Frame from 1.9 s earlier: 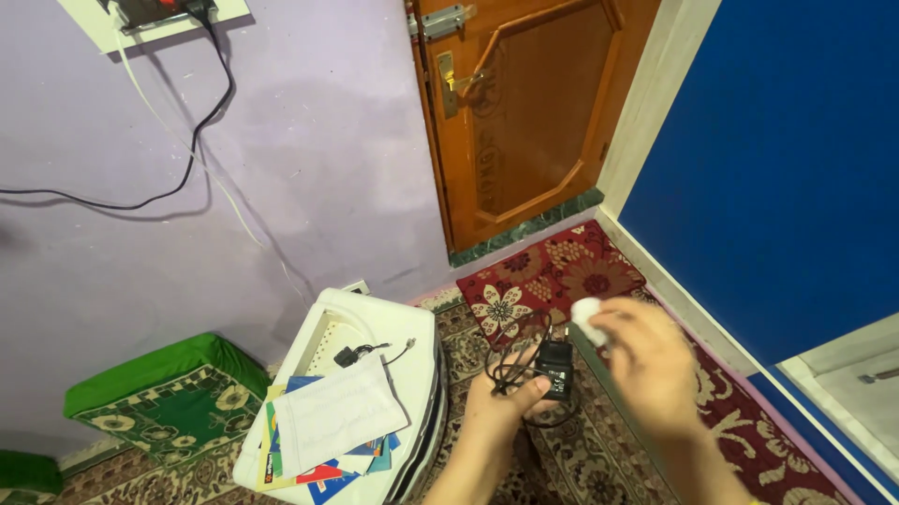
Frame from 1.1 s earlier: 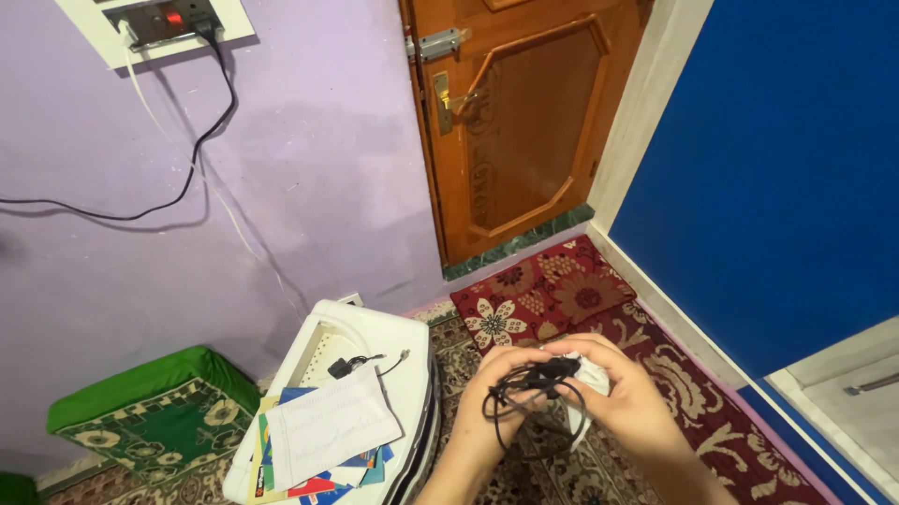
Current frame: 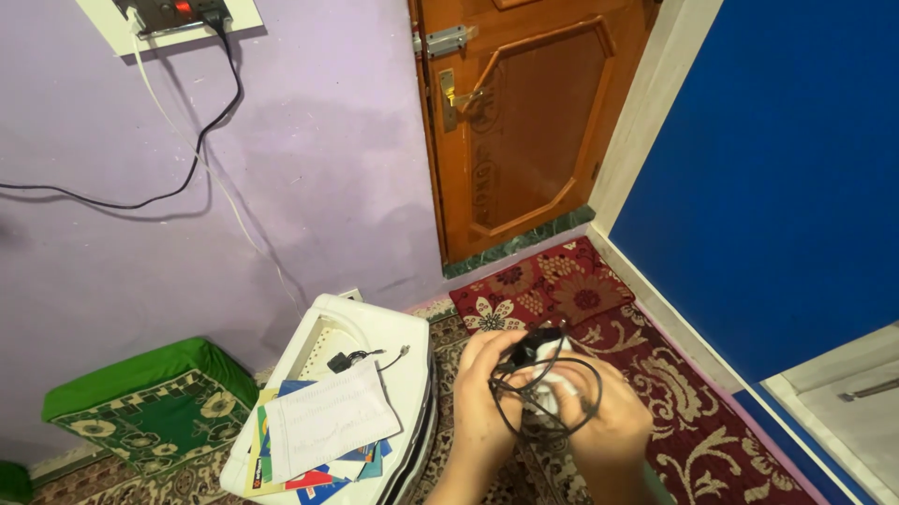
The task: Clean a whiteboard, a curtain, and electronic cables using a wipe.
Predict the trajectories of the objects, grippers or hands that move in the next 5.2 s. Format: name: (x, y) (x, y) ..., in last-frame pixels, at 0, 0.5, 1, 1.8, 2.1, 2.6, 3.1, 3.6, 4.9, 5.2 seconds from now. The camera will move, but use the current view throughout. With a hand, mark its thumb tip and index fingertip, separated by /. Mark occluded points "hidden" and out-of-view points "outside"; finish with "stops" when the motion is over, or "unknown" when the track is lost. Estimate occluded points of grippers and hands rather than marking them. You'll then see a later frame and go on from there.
black power adapter with cable: (537, 359) (525, 361) (508, 329) (522, 335) (524, 346) (469, 349) (495, 370) hidden (510, 433) (512, 426)
white wipe: (553, 382) (553, 340) (517, 354) (563, 364) (540, 408) (506, 463) (507, 411) (481, 384) (548, 356) (599, 342)
left hand: (525, 372)/(522, 340) (525, 370)/(521, 341) (489, 364)/(491, 328) (487, 356)/(504, 328) (487, 356)/(514, 326) (430, 339)/(444, 327) (496, 364)/(513, 353) (508, 382)/(503, 358) (503, 367)/(512, 392) (508, 362)/(512, 384)
right hand: (552, 378)/(551, 363) (560, 366)/(553, 344) (532, 394)/(513, 365) (535, 365)/(548, 350) (531, 369)/(529, 360) (504, 458)/(509, 441) (506, 408)/(495, 390) (493, 435)/(483, 411) (546, 348)/(529, 354) (623, 322)/(593, 325)

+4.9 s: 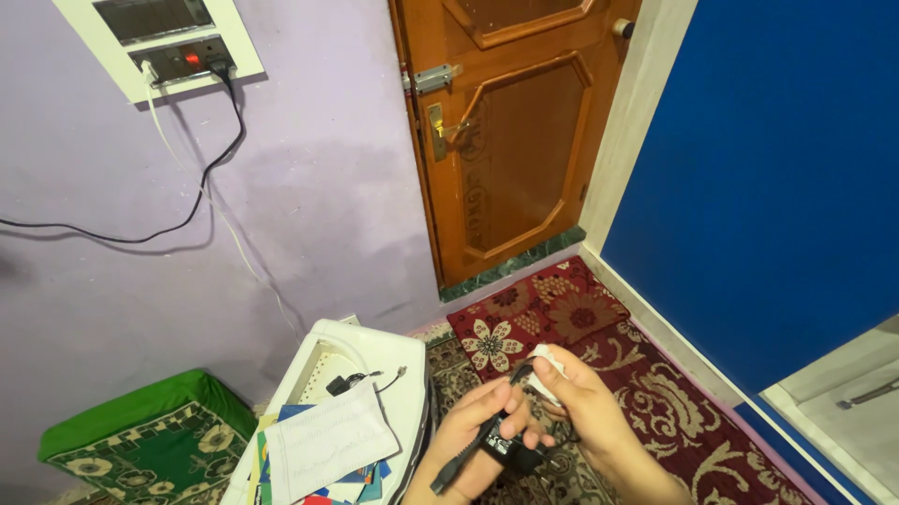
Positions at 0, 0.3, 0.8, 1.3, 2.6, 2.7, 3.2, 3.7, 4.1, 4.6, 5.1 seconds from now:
black power adapter with cable: (508, 445) (511, 438) (489, 408) (509, 437) (529, 425) (528, 428) (533, 441) (522, 396) (530, 437) (532, 427) (529, 407)
white wipe: (544, 369) (592, 353) (541, 448) (584, 395) (563, 418) (571, 430) (637, 457) (563, 406) (579, 390) (574, 393) (565, 384)
left hand: (501, 380)/(509, 404) (505, 375)/(509, 397) (461, 363)/(478, 371) (506, 402)/(505, 395) (475, 368)/(488, 373) (470, 366)/(484, 371) (472, 367)/(495, 351) (498, 392)/(519, 405) (484, 380)/(501, 408) (513, 412)/(514, 406) (532, 429)/(530, 409)
right hand: (542, 361)/(525, 367) (614, 334)/(586, 337) (508, 461)/(525, 437) (559, 365)/(545, 356) (547, 424)/(546, 396) (552, 429)/(550, 398) (610, 465)/(602, 447) (532, 408)/(531, 363) (548, 383)/(547, 352) (553, 376)/(532, 360) (539, 379)/(543, 373)

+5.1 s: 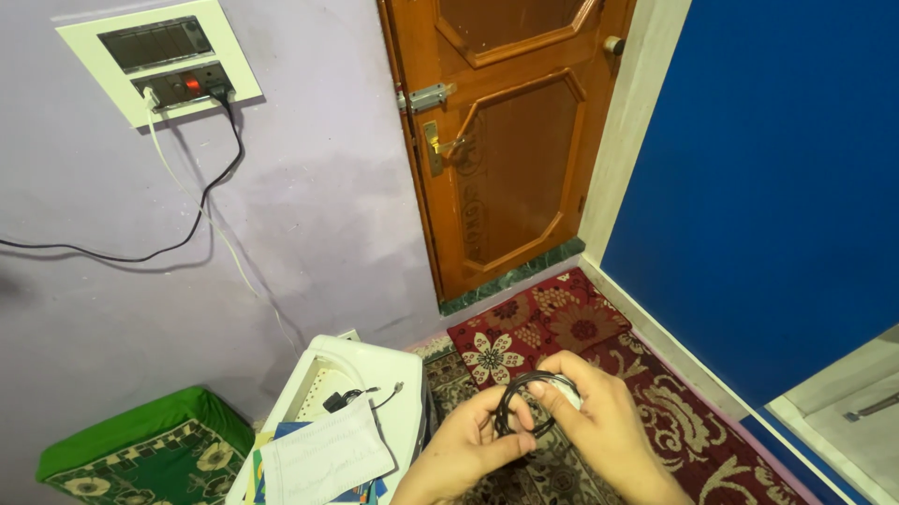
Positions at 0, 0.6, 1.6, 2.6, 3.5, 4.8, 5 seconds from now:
black power adapter with cable: (525, 415) (538, 444) (504, 453) (516, 411) (521, 455) (530, 449) (529, 454)
white wipe: (560, 391) (572, 399) (567, 432) hidden (616, 379) (600, 441) (587, 422)
left hand: (528, 437)/(526, 418) (486, 396)/(498, 387) (454, 370)/(461, 368) (499, 397)/(514, 387) (476, 371)/(504, 377) (500, 383)/(518, 399) (497, 380)/(517, 399)
right hand: (535, 387)/(539, 382) (539, 394)/(529, 388) (545, 441)/(540, 432) (545, 418)/(522, 404) (593, 350)/(582, 339) (553, 395)/(535, 391) (567, 374)/(548, 373)

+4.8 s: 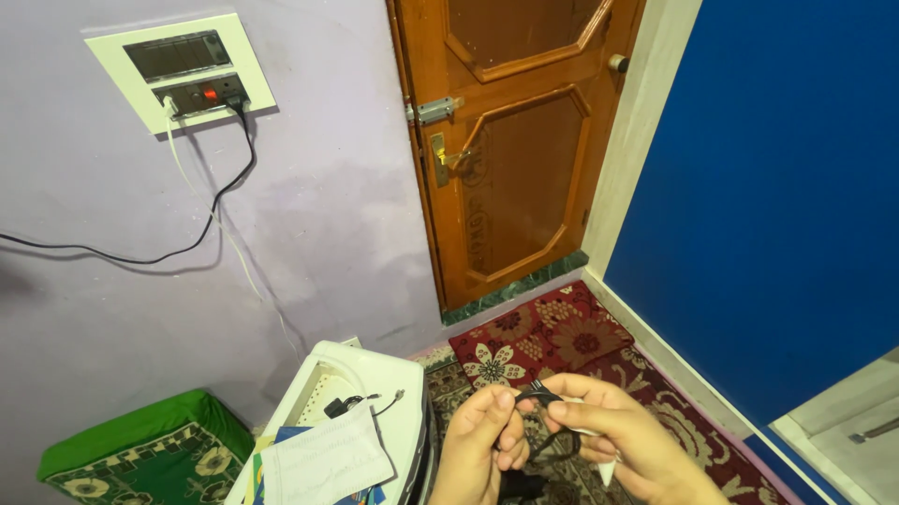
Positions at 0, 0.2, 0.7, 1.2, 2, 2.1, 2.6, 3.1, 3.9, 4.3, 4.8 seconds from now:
black power adapter with cable: (531, 457) (530, 463) (540, 427) (536, 416) (509, 367) (507, 366) (534, 414) (537, 329) (584, 400) (551, 427) outside
white wipe: (601, 452) (589, 432) (557, 413) (556, 398) (535, 441) (543, 437) (581, 414) (559, 445) (603, 432) (648, 390) (670, 430)
left hand: (502, 390)/(520, 407) (499, 387)/(519, 408) (492, 395)/(512, 401) (520, 400)/(531, 401) (491, 377)/(498, 372) (490, 377)/(496, 371) (483, 354)/(491, 350) (520, 333)/(527, 333) (548, 378)/(559, 376) (512, 376)/(520, 381) (652, 439)/(644, 442)
right hand: (555, 404)/(537, 400) (570, 383)/(550, 382) (563, 364)/(539, 364) (551, 375)/(546, 354) (528, 442)/(525, 408) (536, 433)/(531, 421) (616, 392)/(576, 370) (576, 392)/(546, 373) (626, 372)/(599, 381) (631, 385)/(620, 391) (683, 429)/(670, 414)

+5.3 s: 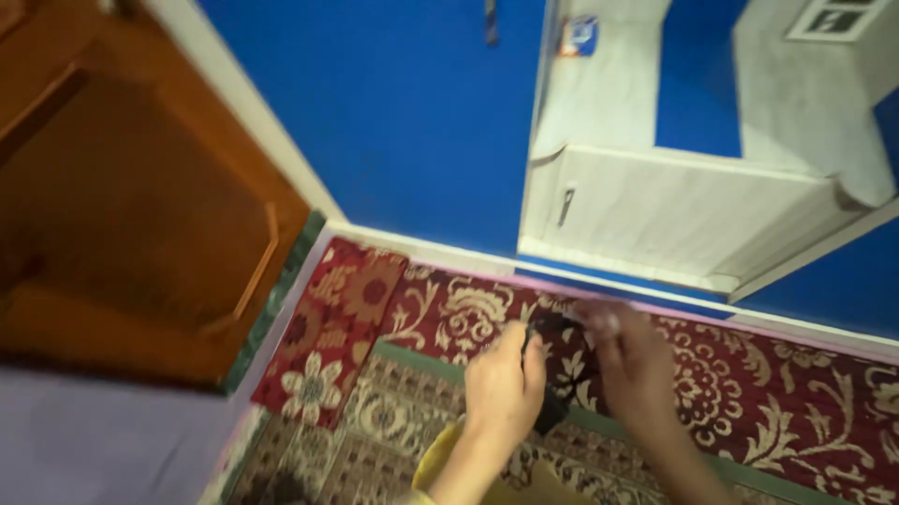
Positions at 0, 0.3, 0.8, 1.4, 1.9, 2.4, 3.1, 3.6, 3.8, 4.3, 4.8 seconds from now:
black power adapter with cable: (551, 393) (587, 289) (765, 127) (875, 49) (852, 37) (786, 8) (807, 8) outside outside outside outside
white wipe: (587, 317) (637, 306) (765, 203) hidden hidden (780, 55) (807, 36) (795, 25) (791, 34) (781, 59) (768, 90)
left hand: (530, 341)/(523, 342) (561, 266)/(556, 272) (733, 109)/(719, 116) (775, 93)/(764, 101) (768, 66)/(758, 71) (766, 79)/(757, 82) (752, 97)/(747, 97) (754, 97)/(752, 97) (758, 96)/(757, 97) (767, 80)/(764, 81) (752, 102)/(747, 101)
right hand: (615, 308)/(598, 305) (662, 285)/(647, 289) (730, 198)/(742, 189) (860, 84)/(865, 87) (835, 66)/(834, 74) (771, 37)/(768, 45) (793, 39)/(813, 31) (786, 33)/(798, 15) (780, 32)/(780, 19) (806, 17)/(804, 21) (759, 89)/(759, 75)

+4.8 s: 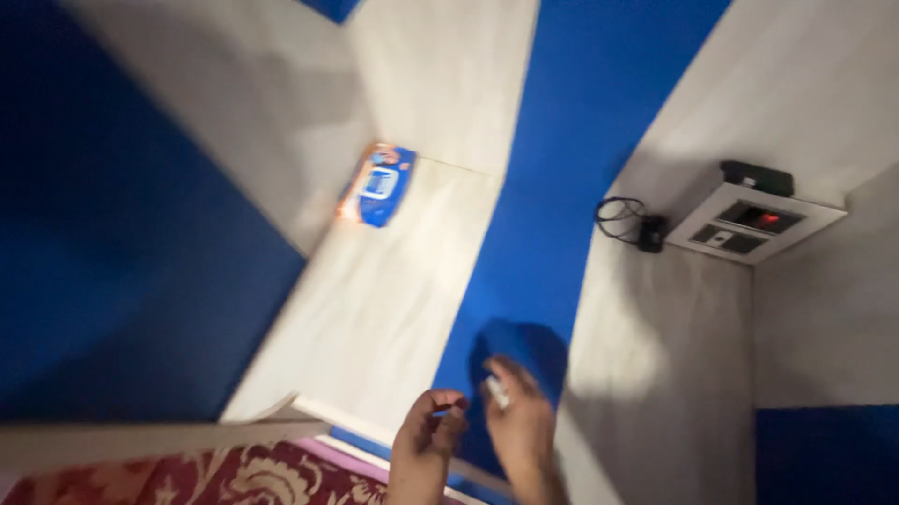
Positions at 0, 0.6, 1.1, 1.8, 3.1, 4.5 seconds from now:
white wipe: (497, 391) outside outside outside outside outside
left hand: (460, 411)/(462, 400) outside outside outside outside outside
right hand: (490, 382)/(494, 358) outside outside outside outside outside

